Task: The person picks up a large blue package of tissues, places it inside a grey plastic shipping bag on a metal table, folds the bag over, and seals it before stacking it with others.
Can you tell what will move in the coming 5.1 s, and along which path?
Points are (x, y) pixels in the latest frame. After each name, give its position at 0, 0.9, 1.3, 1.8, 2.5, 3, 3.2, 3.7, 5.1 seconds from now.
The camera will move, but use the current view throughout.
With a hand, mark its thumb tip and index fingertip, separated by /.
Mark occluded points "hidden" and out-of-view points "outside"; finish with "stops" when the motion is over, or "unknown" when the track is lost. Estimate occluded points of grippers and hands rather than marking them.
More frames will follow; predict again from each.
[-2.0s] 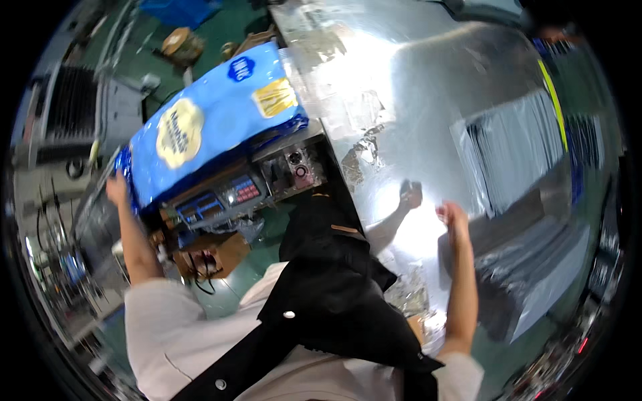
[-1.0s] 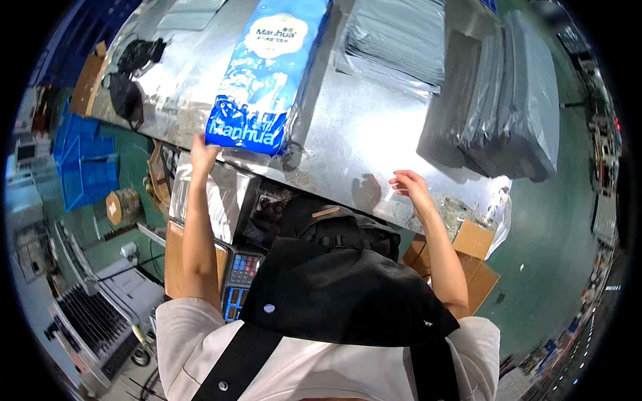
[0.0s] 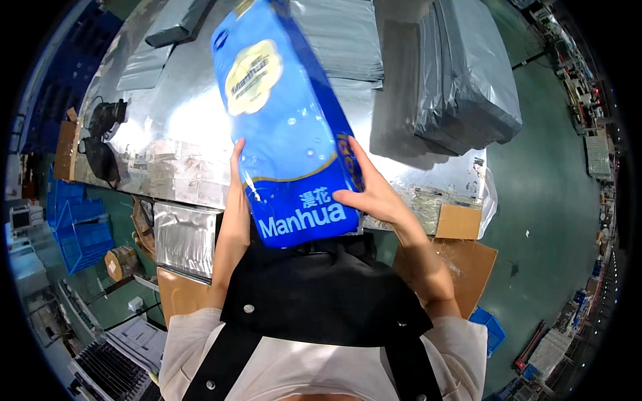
blue Manhua tissue package: (286, 125) (343, 96) (341, 86) (332, 99) (330, 147) hidden hidden hidden hidden
grey plastic shipping bag: (341, 35) (337, 3) outside (331, 3) (334, 49) (337, 95) (337, 91) (333, 127) (327, 155)
left hand: (244, 137)/(268, 132) (305, 60)/(308, 50) (306, 44)/(302, 46) (298, 35)/(300, 32) (288, 108)/(286, 105) (335, 184)/(335, 172) (301, 190)/(295, 189) (283, 191)/(281, 194) (259, 193)/(255, 191)
right hand: (336, 194)/(352, 143) (336, 28)/(347, 32) (337, 23)/(342, 27) (371, 34)/(379, 28) (371, 113)/(373, 116) (350, 192)/(354, 190) (375, 187)/(376, 187) (324, 191)/(332, 193) (411, 237)/(411, 231)

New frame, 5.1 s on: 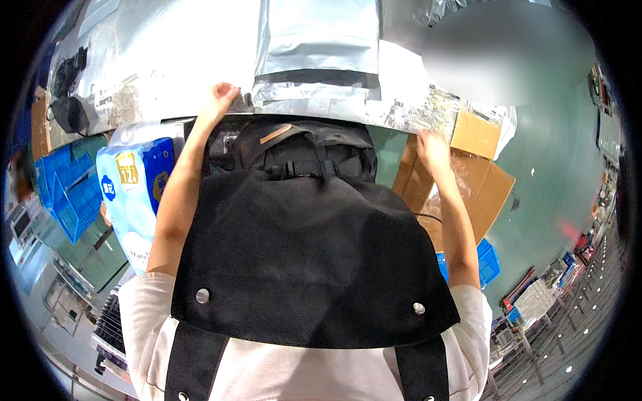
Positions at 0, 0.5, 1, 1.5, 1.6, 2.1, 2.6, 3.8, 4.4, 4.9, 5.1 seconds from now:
blue Manhua tissue package: (135, 200) (135, 200) (135, 200) (135, 200) (135, 200) (135, 200) (135, 200) (161, 180) (160, 14) outside (188, 13)
grey plastic shipping bag: (319, 40) (319, 24) (314, 16) outside outside outside hidden hidden hidden hidden hidden
left hand: (236, 89)/(232, 88) (245, 77)/(250, 67) (272, 15)/(268, 15) outside outside unknown
right hand: (421, 142)/(422, 135) (399, 78)/(388, 70) (367, 16)/(366, 16) outside unknown

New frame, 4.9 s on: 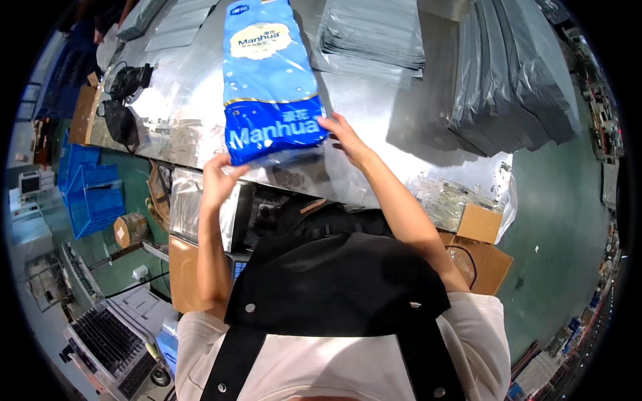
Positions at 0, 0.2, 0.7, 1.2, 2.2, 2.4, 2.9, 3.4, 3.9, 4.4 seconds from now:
blue Manhua tissue package: (269, 80) (285, 105) (366, 82) (388, 70) (367, 61) (373, 62) (378, 100) hidden hidden hidden
grey plastic shipping bag: (373, 25) (373, 25) (369, 17) (365, 8) (390, 5) (380, 3) (386, 26) (359, 109) (367, 84) (364, 114)
left hand: (244, 167)/(238, 165) (191, 158)/(211, 150) (324, 97)/(334, 104) (345, 30)/(343, 30) (359, 3)/(354, 5) (344, 8)/(347, 5) (344, 42)/(341, 40) (310, 202)/(311, 193) (316, 167)/(310, 176) (309, 170)/(303, 180)
right hand: (322, 120)/(330, 119) (334, 124)/(324, 121) (396, 176)/(404, 143) (410, 35)/(434, 26) (372, 7)/(383, 2) (407, 14)/(413, 3) (417, 63)/(419, 65) (383, 223)/(378, 214) (406, 172)/(408, 176) (362, 149)/(364, 139)

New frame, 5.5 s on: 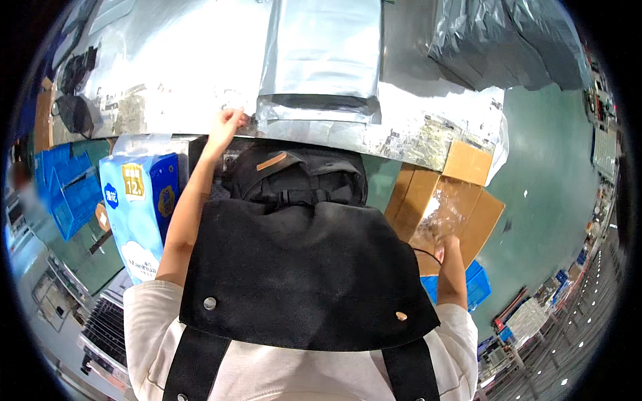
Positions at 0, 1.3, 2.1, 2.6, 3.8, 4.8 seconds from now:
blue Manhua tissue package: (138, 213) (138, 213) (138, 213) (138, 213) (160, 98) (332, 28)
grey plastic shipping bag: (323, 50) (320, 36) hidden hidden hidden hidden
left hand: (242, 110)/(241, 119) (280, 13)/(293, 19) unknown
right hand: (438, 223)/(442, 213) (380, 30)/(373, 34) unknown

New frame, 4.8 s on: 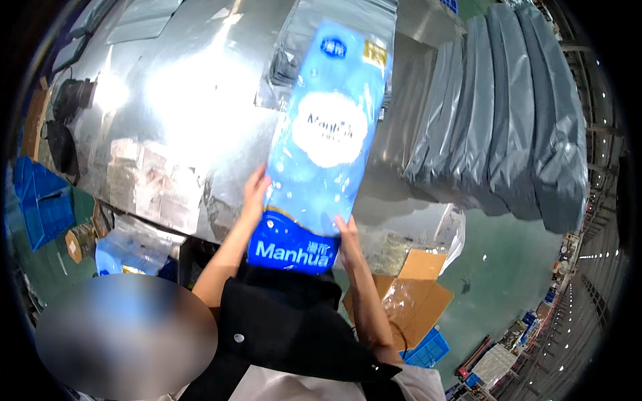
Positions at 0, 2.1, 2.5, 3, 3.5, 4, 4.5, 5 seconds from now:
blue Manhua tissue package: (321, 150) (288, 258) hidden hidden hidden hidden hidden hidden
grey plastic shipping bag: (346, 18) (313, 134) (326, 96) (312, 124) (311, 148) (312, 139) (322, 103) (325, 96)
left hand: (266, 179)/(266, 168) (240, 243)/(237, 235) (278, 209)/(269, 215) (251, 210)/(241, 212) (247, 212)/(243, 217) (242, 204)/(243, 205) (251, 201)/(249, 202) (252, 200)/(249, 199)
right hand: (335, 218)/(340, 207) (328, 257)/(332, 255) (328, 217)/(328, 218) (288, 217)/(291, 210) (294, 204)/(298, 189) (287, 222)/(289, 217) (382, 191)/(382, 189) (461, 180)/(451, 160)

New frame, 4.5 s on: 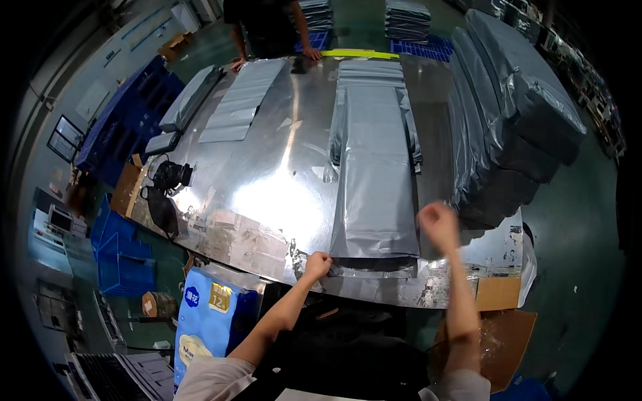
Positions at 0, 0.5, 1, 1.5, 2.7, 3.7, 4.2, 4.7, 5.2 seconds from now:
blue Manhua tissue package: (209, 326) (209, 326) (209, 326) (209, 326) (209, 326) (209, 326) (209, 326) (263, 213) (347, 181)
grey plastic shipping bag: (376, 175) (378, 170) (379, 201) (378, 214) (381, 205) (444, 158) (475, 160) (462, 147) (462, 147)
left hand: (331, 258)/(329, 261) (332, 259)/(330, 260) (331, 260)/(328, 263) (328, 258)/(325, 261) (321, 246)/(328, 244) (418, 160)/(418, 172) (370, 180)/(364, 171) (220, 226)/(224, 229) (313, 201)/(305, 194)
right hand: (428, 216)/(428, 216) (481, 177)/(471, 169) (374, 270)/(381, 266) (365, 274)/(364, 271) (431, 256)/(428, 252) (481, 182)/(476, 170) (512, 203)/(518, 201) (309, 265)/(314, 254) (369, 198)/(373, 195)

